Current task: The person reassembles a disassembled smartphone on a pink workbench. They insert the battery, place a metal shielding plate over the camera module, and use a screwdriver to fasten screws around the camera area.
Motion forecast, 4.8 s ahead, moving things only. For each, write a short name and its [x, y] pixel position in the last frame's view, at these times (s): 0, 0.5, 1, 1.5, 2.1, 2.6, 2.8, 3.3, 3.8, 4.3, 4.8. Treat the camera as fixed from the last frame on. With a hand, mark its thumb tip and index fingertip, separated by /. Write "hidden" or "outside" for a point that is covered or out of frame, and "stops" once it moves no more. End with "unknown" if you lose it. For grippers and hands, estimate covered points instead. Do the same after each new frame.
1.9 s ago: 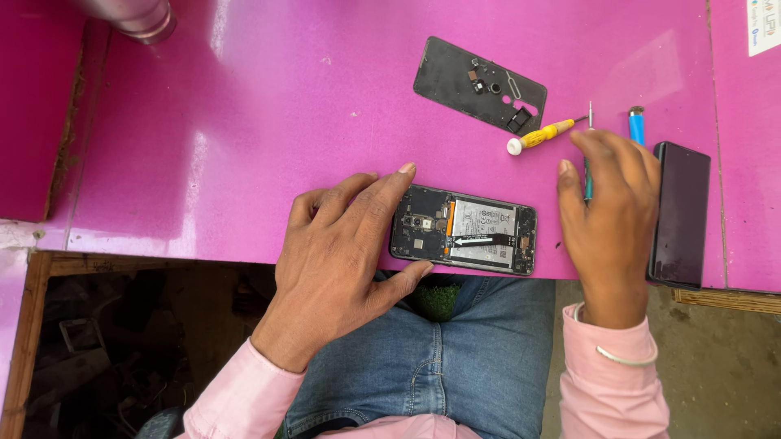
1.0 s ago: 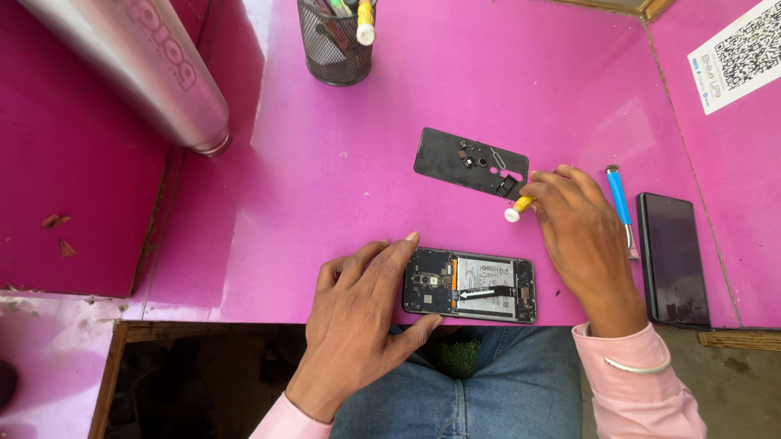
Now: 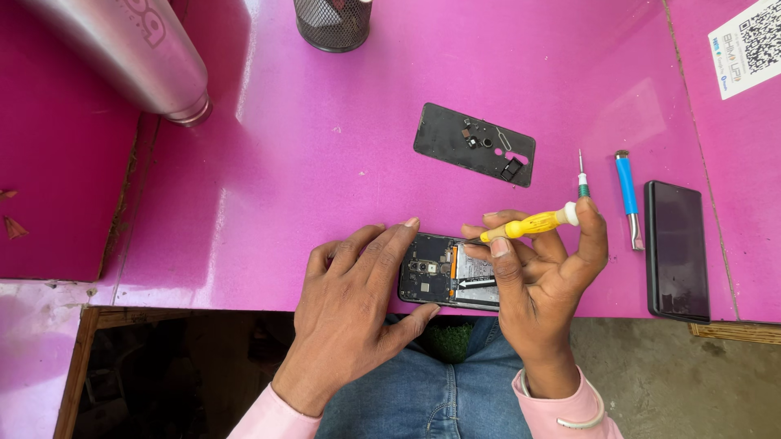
yellow screwdriver with white cap: [522, 227] [517, 230] [496, 239] [502, 231] [495, 225] [494, 225] [486, 226] [490, 228] [526, 249] [518, 257] [497, 280]
right hand: [499, 240]/[577, 199] [492, 245]/[564, 205] [478, 248]/[531, 210] [485, 238]/[545, 207] [480, 240]/[535, 201] [473, 239]/[534, 199] [471, 241]/[528, 201] [471, 242]/[529, 199] [494, 271]/[572, 230] [490, 278]/[565, 237] [481, 291]/[532, 252]

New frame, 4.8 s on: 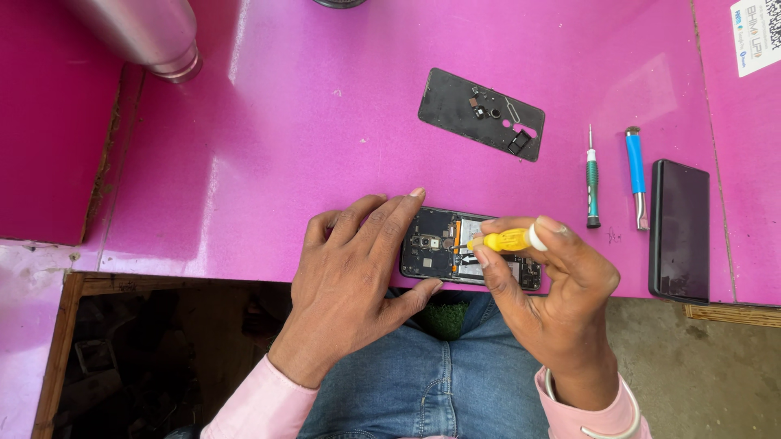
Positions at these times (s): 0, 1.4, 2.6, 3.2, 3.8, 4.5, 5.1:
yellow screwdriver with white cap: [503, 241] [498, 224] [493, 234] [490, 225] [524, 233] [512, 252] [496, 280]
right hand: [485, 254]/[542, 210] [482, 242]/[547, 204] [473, 248]/[536, 202] [474, 246]/[532, 192] [485, 260]/[573, 211] [478, 275]/[567, 225] [472, 290]/[518, 249]

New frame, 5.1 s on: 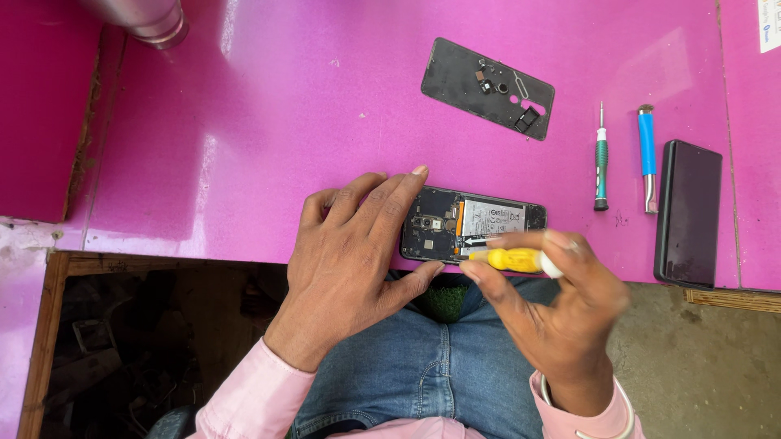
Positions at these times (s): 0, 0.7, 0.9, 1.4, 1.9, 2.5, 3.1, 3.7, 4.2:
yellow screwdriver with white cap: [509, 260] [511, 238] [507, 239] [502, 233] [495, 240] [485, 237] [473, 227] [462, 231] [459, 230]
left hand: [437, 272]/[417, 165] [434, 272]/[414, 166] [434, 270]/[413, 165] [432, 270]/[411, 165] [428, 270]/[409, 164] [428, 271]/[407, 164] [424, 269]/[403, 166] [420, 272]/[402, 164] [416, 272]/[400, 165]
right hand: [482, 270]/[535, 227] [476, 253]/[551, 198] [475, 255]/[547, 191] [469, 253]/[541, 191] [466, 255]/[540, 192] [460, 260]/[524, 197] [444, 251]/[535, 200] [433, 252]/[522, 198] [429, 250]/[514, 200]

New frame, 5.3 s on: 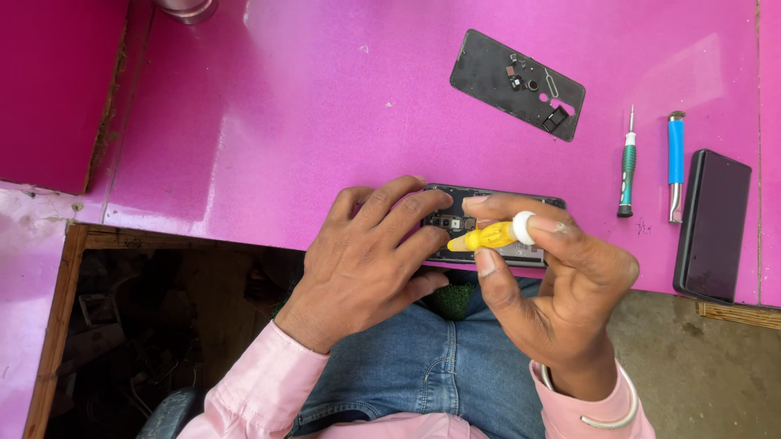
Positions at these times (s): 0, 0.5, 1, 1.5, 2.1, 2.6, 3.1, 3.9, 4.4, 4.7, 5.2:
yellow screwdriver with white cap: [486, 238] [485, 240] [480, 245] [483, 241] [479, 255] [471, 240] [471, 242] [468, 239] [525, 214] [524, 191] [514, 179]
left hand: [440, 286]/[441, 235] [429, 264]/[441, 260] [445, 272]/[444, 252] [439, 266]/[419, 260] [442, 265]/[414, 255] [443, 265]/[414, 257] [446, 265]/[408, 261] [445, 264]/[408, 260] [446, 265]/[409, 263] [446, 268]/[413, 259] [448, 267]/[414, 258]
right hand: [481, 253]/[531, 213] [481, 257]/[529, 220] [470, 263]/[524, 220] [466, 257]/[530, 220] [465, 272]/[524, 236] [452, 261]/[506, 220] [455, 258]/[507, 215] [453, 257]/[502, 205] [486, 230]/[588, 200] [489, 206]/[591, 186] [482, 193]/[578, 168]

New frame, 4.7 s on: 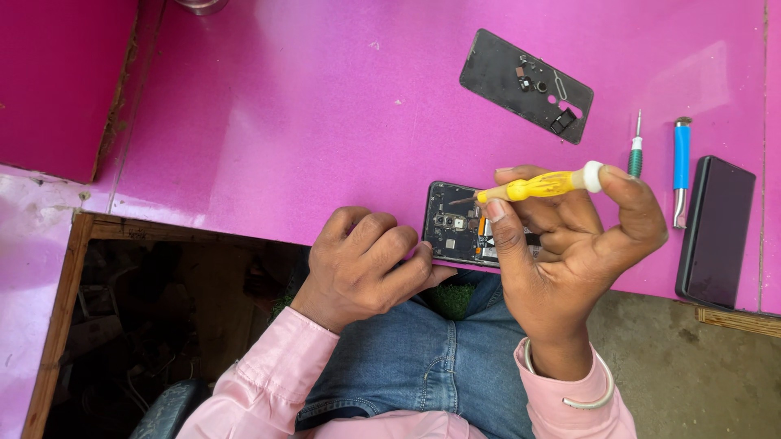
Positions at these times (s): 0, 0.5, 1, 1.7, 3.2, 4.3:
yellow screwdriver with white cap: [531, 188] [522, 176] [500, 177] [509, 173] [494, 181] [510, 180]
left hand: [451, 262]/[420, 252] [453, 261]/[421, 251] [454, 261]/[415, 255] [465, 270]/[426, 230] [466, 274]/[425, 218] [470, 273]/[432, 205]
right hand: [496, 202]/[597, 183] [489, 189]/[585, 165] [476, 189]/[555, 156] [486, 184]/[569, 155] [475, 195]/[548, 152] [487, 195]/[570, 154]

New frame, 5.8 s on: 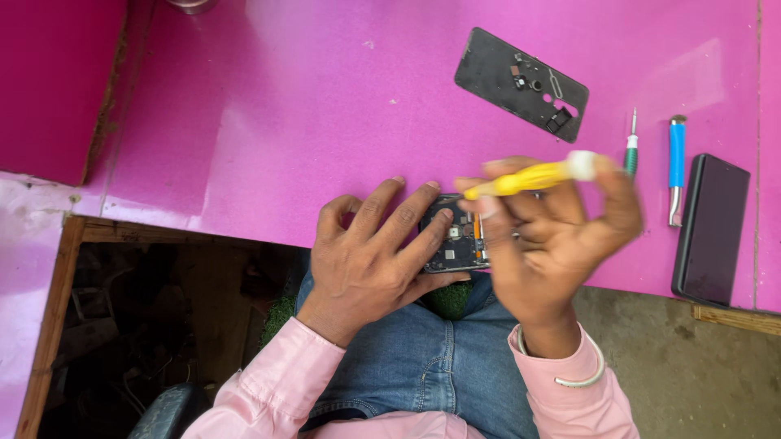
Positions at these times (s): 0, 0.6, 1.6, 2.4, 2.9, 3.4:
yellow screwdriver with white cap: [522, 182] [530, 186] [510, 163] [511, 164] [509, 156] [518, 164]
opened smartphone with exposed battery: [482, 232] [483, 231] [493, 231] [497, 231] stops
right hand: [487, 198]/[582, 169] [492, 191]/[592, 176] [491, 179]/[575, 142] [488, 179]/[571, 134] [482, 185]/[565, 133] [486, 189]/[578, 139]

